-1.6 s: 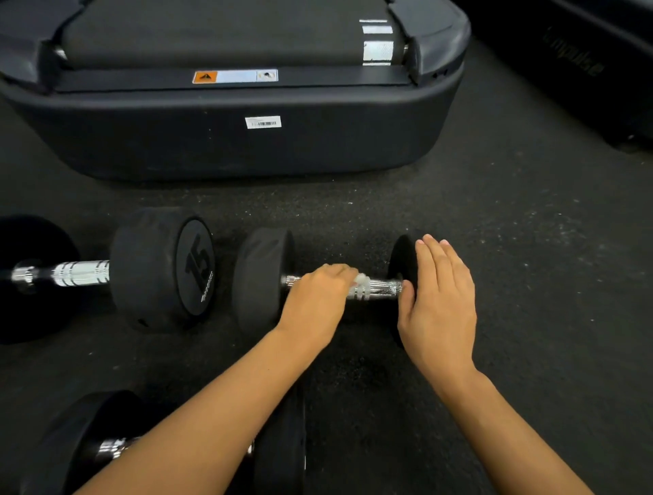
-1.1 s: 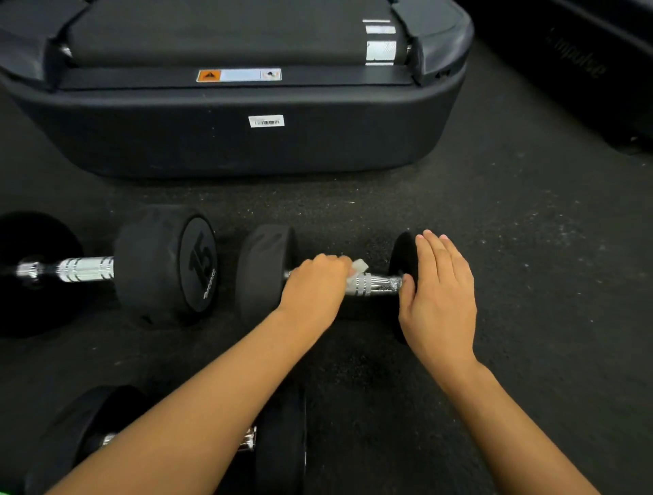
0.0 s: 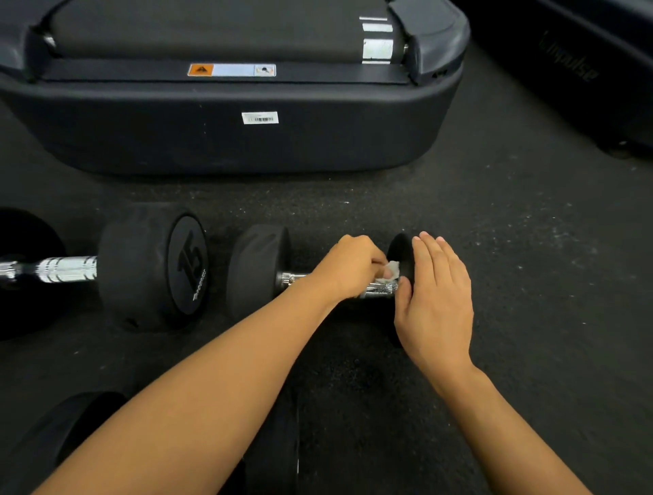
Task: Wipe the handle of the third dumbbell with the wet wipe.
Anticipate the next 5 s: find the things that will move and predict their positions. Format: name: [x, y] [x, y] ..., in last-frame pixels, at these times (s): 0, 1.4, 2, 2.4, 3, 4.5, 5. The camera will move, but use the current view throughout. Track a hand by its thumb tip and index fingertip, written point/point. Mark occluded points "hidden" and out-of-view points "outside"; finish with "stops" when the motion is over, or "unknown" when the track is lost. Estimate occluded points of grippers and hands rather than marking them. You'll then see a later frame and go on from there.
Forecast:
white wet wipe: [391, 270] [388, 303] [389, 285] [382, 286] [387, 285] [392, 286] [389, 278]
left hand: [388, 269]/[387, 276] [373, 294]/[386, 285] [380, 281]/[394, 267] [388, 286]/[388, 268] [379, 290]/[384, 277] [376, 294]/[390, 277] [385, 267]/[386, 266]

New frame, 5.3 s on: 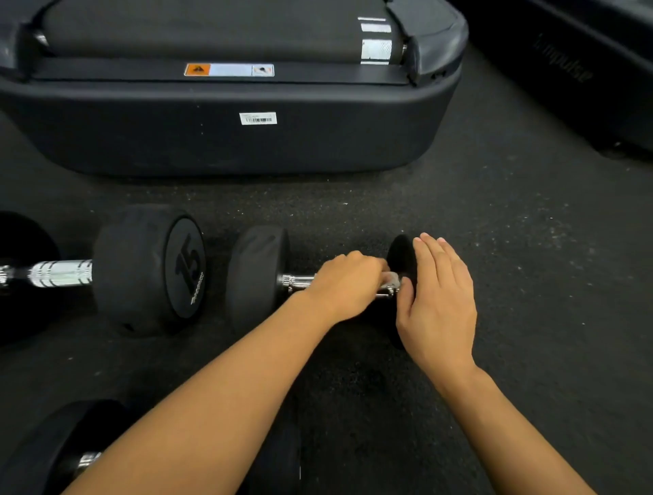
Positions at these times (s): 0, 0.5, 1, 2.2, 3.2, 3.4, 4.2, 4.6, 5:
white wet wipe: [390, 281] [380, 294] [391, 289] [328, 284] [299, 286] [292, 278] [293, 282] stops
left hand: [385, 274]/[384, 275] [370, 307]/[378, 284] [389, 296]/[391, 283] [322, 310]/[319, 245] [292, 317]/[288, 237] [291, 315]/[287, 238] [291, 316]/[287, 237] [292, 320]/[290, 235] [292, 321]/[291, 234]
right hand: [410, 276]/[422, 241] [411, 276]/[422, 241] [411, 276]/[422, 241] [345, 270]/[338, 243] [314, 297]/[302, 274] [306, 312]/[296, 275] [298, 300]/[291, 270] [302, 297]/[295, 267] [304, 314]/[296, 276]

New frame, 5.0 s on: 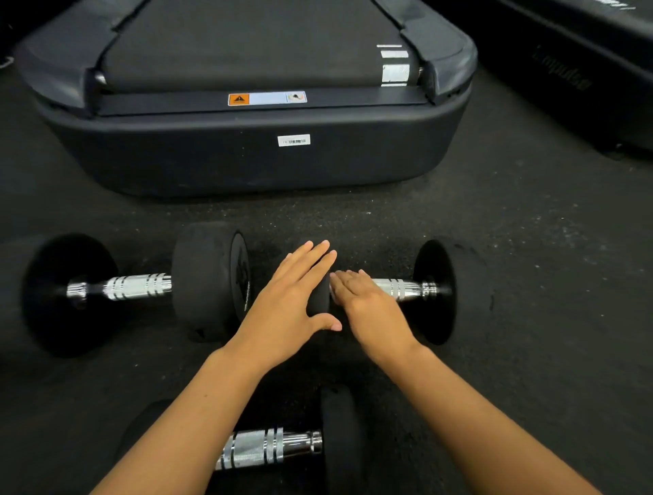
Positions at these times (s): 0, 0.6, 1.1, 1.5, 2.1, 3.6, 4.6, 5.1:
white wet wipe: [335, 289] [344, 290] [349, 282] [355, 281] [339, 283] hidden [368, 286] [358, 290]
right hand: [347, 317]/[338, 281] [358, 295]/[342, 281] [360, 282]/[343, 277] [358, 276]/[346, 281] [338, 276]/[339, 289] [354, 310]/[341, 286] [388, 295]/[371, 292] [380, 307]/[359, 279]

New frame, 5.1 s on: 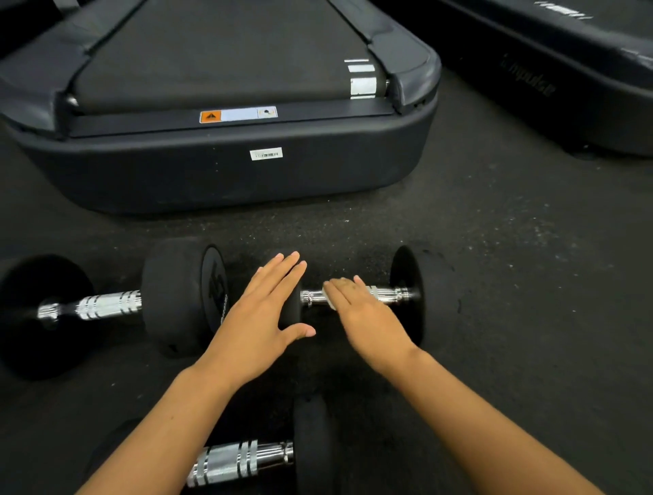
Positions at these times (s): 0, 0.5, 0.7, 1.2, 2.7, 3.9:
white wet wipe: [332, 297] [366, 286] [372, 288] [363, 302] [396, 287] [397, 282]
left hand: [318, 327]/[306, 255] [369, 292]/[368, 265] [364, 283]/[367, 258] [351, 328]/[360, 302] [390, 283]/[391, 289] [393, 278]/[395, 287]
right hand: [354, 313]/[333, 287] [374, 286]/[372, 272] [410, 275]/[402, 249] [416, 279]/[419, 252] stops

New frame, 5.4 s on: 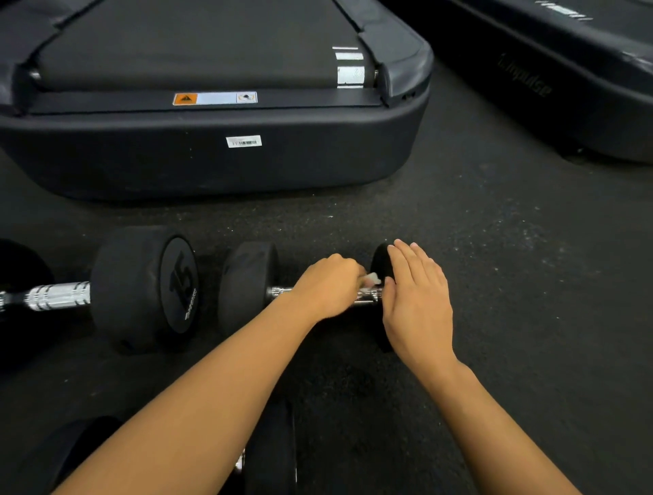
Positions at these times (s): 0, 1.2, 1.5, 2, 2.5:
white wet wipe: [370, 280] [370, 300] [370, 300] [345, 313] [215, 414]
left hand: [366, 276]/[362, 285] [355, 316]/[362, 293] [354, 315]/[362, 291] [336, 327]/[344, 291] [221, 439]/[235, 349]
right hand: [393, 277]/[396, 249] [391, 277]/[395, 248] [391, 276]/[394, 248] [349, 326]/[351, 298] [221, 425]/[228, 415]

